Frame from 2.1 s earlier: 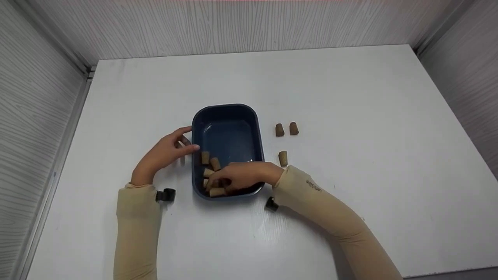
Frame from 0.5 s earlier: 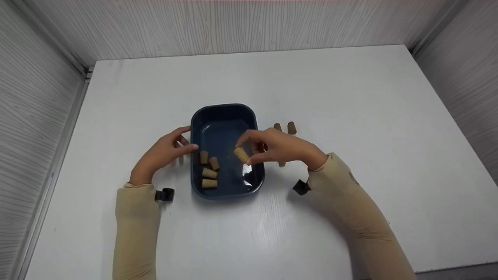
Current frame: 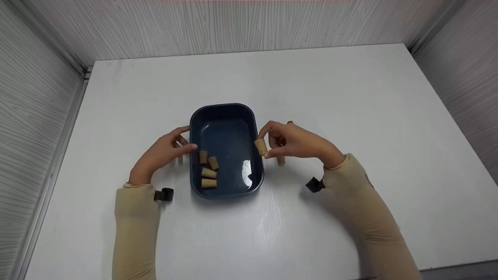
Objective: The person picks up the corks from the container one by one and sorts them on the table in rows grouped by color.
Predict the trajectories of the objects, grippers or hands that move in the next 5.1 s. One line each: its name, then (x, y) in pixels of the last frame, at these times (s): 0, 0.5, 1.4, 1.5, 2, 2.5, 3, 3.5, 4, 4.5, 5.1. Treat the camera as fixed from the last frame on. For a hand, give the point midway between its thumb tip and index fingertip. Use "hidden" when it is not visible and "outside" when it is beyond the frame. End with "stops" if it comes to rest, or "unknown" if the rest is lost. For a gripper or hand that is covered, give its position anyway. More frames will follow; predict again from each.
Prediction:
light tan cork: (261, 147) (283, 144) (298, 152) stops
right hand: (260, 146) (280, 142) (295, 150) (296, 150) (297, 151) (295, 150) (294, 153) (295, 148) (288, 132) (267, 132) (230, 148)

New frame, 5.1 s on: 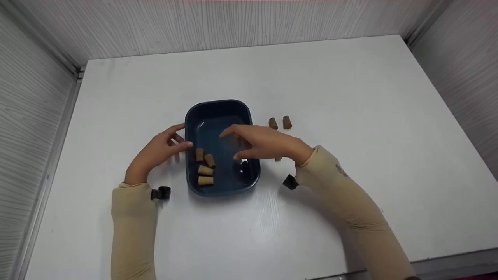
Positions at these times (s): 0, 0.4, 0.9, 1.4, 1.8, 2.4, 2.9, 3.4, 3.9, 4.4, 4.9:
light tan cork: (205, 180) (205, 180) (205, 180) (205, 180) (206, 181) (208, 180) (211, 172) (228, 161) (253, 158) (286, 143) (302, 139)
right hand: (225, 144) (213, 157) (206, 171) (205, 176) (205, 177) (206, 174) (209, 166) (226, 157) (252, 154) (285, 141) (301, 138)

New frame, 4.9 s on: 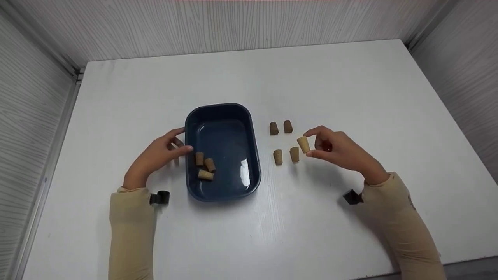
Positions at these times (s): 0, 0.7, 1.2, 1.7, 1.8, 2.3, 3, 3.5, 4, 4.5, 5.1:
light tan cork: (303, 145) (310, 148) (313, 152) (314, 153) (314, 153) (314, 152) (311, 153) (311, 153) (311, 153) (311, 153) hidden
right hand: (302, 143) (309, 146) (312, 148) (313, 150) (313, 150) (312, 151) (316, 140) (316, 138) (310, 133) (279, 130) (240, 135)

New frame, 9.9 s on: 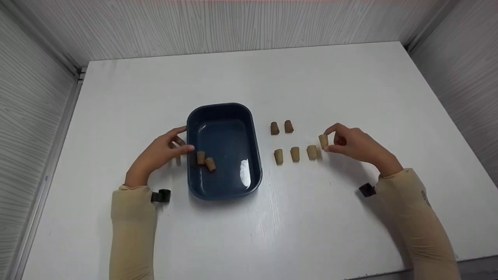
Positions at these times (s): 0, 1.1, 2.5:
light tan cork: (324, 142) (329, 152) (328, 152)
right hand: (321, 139) (327, 148) (324, 129)

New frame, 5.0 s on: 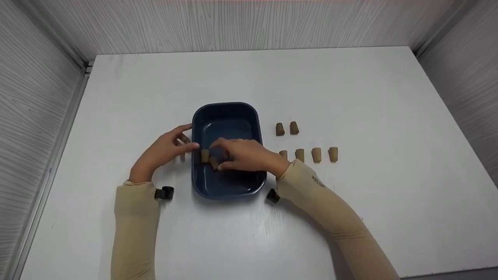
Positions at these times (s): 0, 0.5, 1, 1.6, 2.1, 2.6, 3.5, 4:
right hand: (211, 154) (210, 160) (212, 161) (210, 167) (211, 168) (212, 168) (213, 165) (212, 171)

